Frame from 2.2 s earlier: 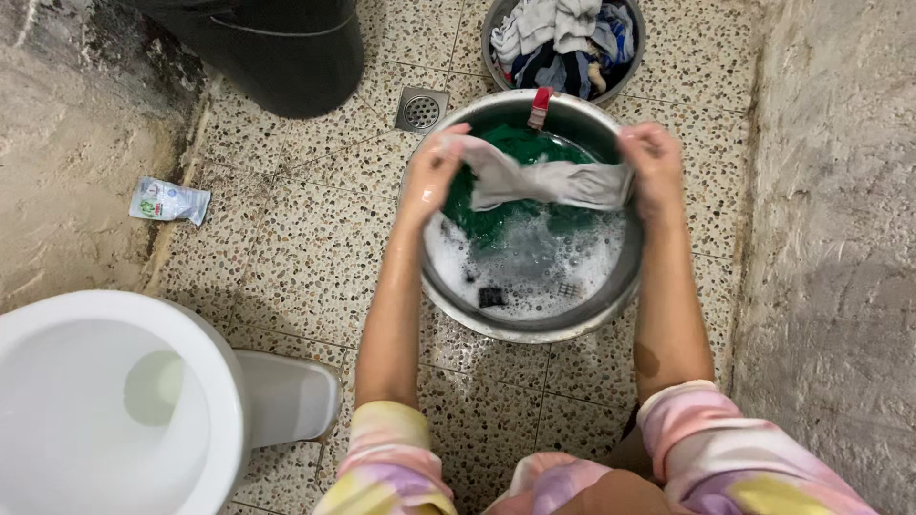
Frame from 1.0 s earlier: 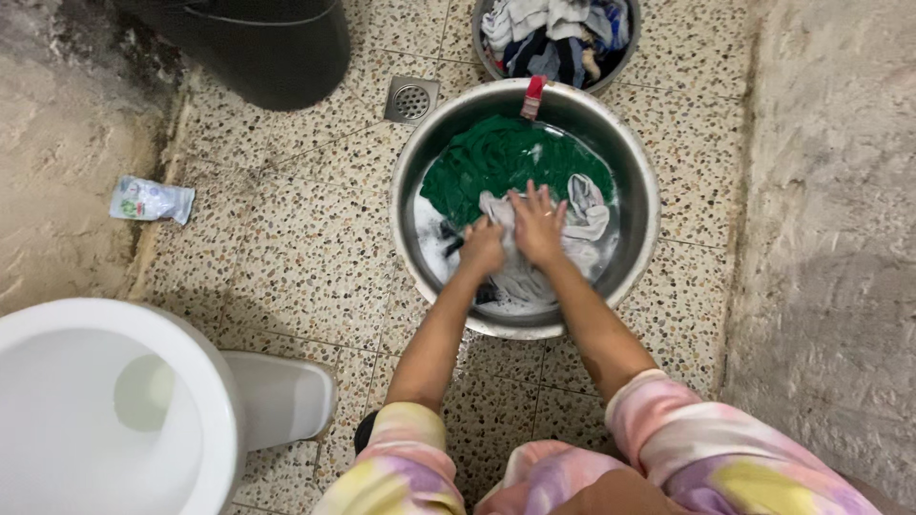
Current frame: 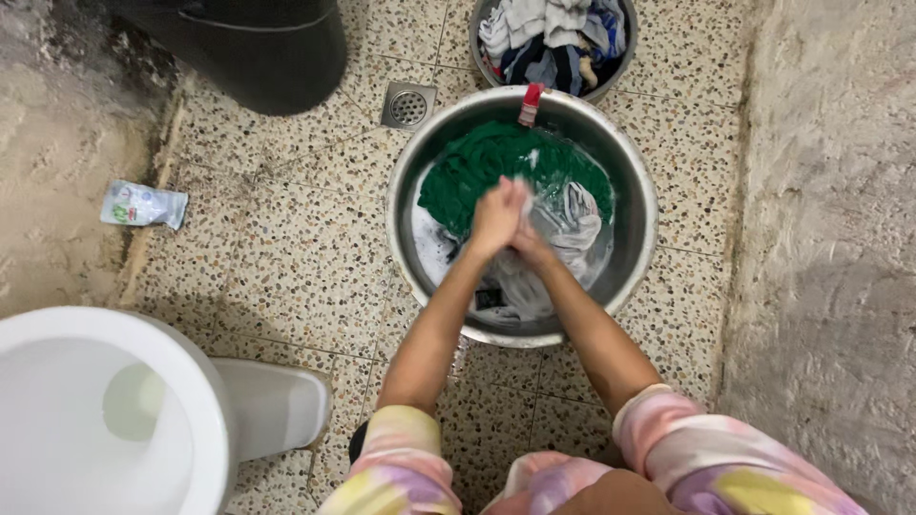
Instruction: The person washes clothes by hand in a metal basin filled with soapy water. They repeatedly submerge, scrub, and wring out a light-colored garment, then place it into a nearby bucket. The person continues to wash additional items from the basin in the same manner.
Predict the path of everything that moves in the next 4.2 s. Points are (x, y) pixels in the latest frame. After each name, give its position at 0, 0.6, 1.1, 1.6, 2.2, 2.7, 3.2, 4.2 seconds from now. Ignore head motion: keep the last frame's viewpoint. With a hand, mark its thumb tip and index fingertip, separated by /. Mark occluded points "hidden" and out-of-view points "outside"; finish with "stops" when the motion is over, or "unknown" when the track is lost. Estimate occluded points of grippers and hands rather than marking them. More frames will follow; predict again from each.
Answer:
light grey cloth with red print: (535, 240) (536, 228) (532, 213) (555, 185) (535, 188) (515, 231) (517, 227) (534, 217)
left hand: (522, 186)/(524, 192) (513, 201)/(523, 200) (527, 187)/(539, 199) (508, 252)/(493, 236) (424, 171)/(445, 161) (492, 248)/(490, 224) (495, 271)/(505, 234) (499, 197)/(511, 200)
right hand: (496, 231)/(502, 197) (521, 168)/(521, 176) (535, 162)/(550, 152) (630, 92)/(614, 98) (659, 98)/(650, 105) (520, 228)/(523, 207) (498, 230)/(513, 198) (508, 172)/(514, 191)

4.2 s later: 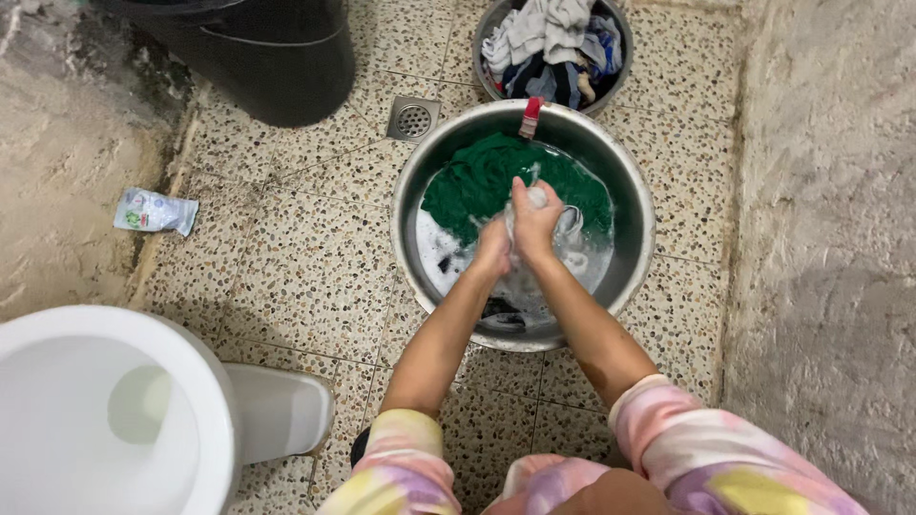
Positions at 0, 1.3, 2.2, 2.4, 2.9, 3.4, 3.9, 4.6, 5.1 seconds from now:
light grey cloth with red print: (538, 229) (584, 167) (518, 187) (536, 170) (501, 224) (501, 230) (519, 216) (531, 251) (559, 210)
left hand: (503, 209)/(515, 212) (508, 250)/(513, 238) (493, 208)/(488, 186) (483, 202)/(509, 196) (498, 205)/(508, 209) (474, 203)/(496, 206) (408, 199)/(430, 203) (511, 279)/(508, 274) (562, 189)/(573, 189)
right hand: (513, 185)/(519, 203) (695, 39)/(683, 39) (539, 167)/(538, 153) (581, 149)/(573, 125) (485, 212)/(490, 209) (530, 186)/(517, 189) (622, 166)/(614, 178) (525, 278)/(526, 273) (570, 208)/(567, 205)

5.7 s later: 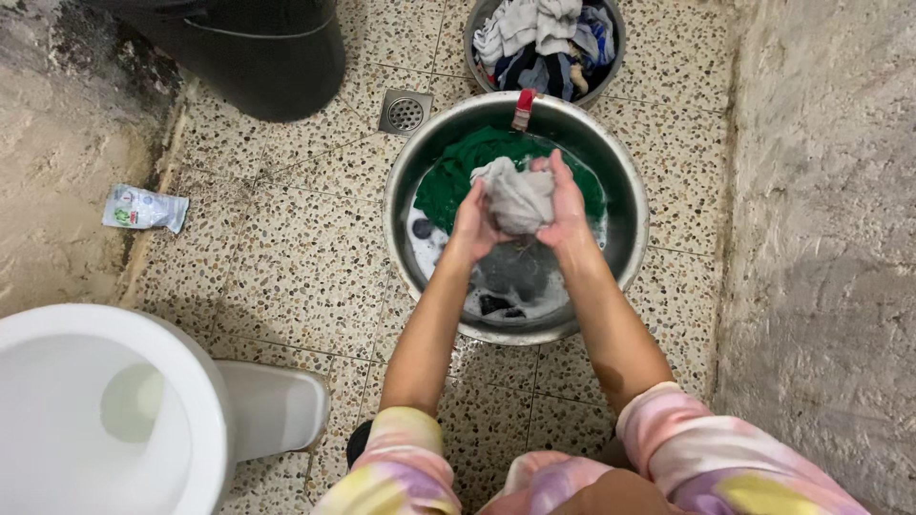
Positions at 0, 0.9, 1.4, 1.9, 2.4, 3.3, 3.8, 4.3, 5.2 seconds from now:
light grey cloth with red print: (517, 196) (503, 195) (507, 171) (510, 252) (527, 239) (486, 193) (504, 200) (499, 197) (516, 210)
left hand: (477, 180)/(498, 180) (497, 169)/(508, 181) (382, 136)/(409, 148) (488, 213)/(492, 211) (500, 250)/(501, 247) (437, 143)/(435, 146) (479, 169)/(504, 167) (490, 175)/(500, 188) (504, 187)/(510, 199)
right hand: (557, 148)/(538, 164) (515, 165)/(511, 178) (628, 148)/(640, 120) (529, 240)/(530, 207) (496, 263)/(503, 231) (529, 188)/(528, 170) (506, 208)/(508, 172) (497, 179)/(503, 196) (515, 175)/(514, 168)

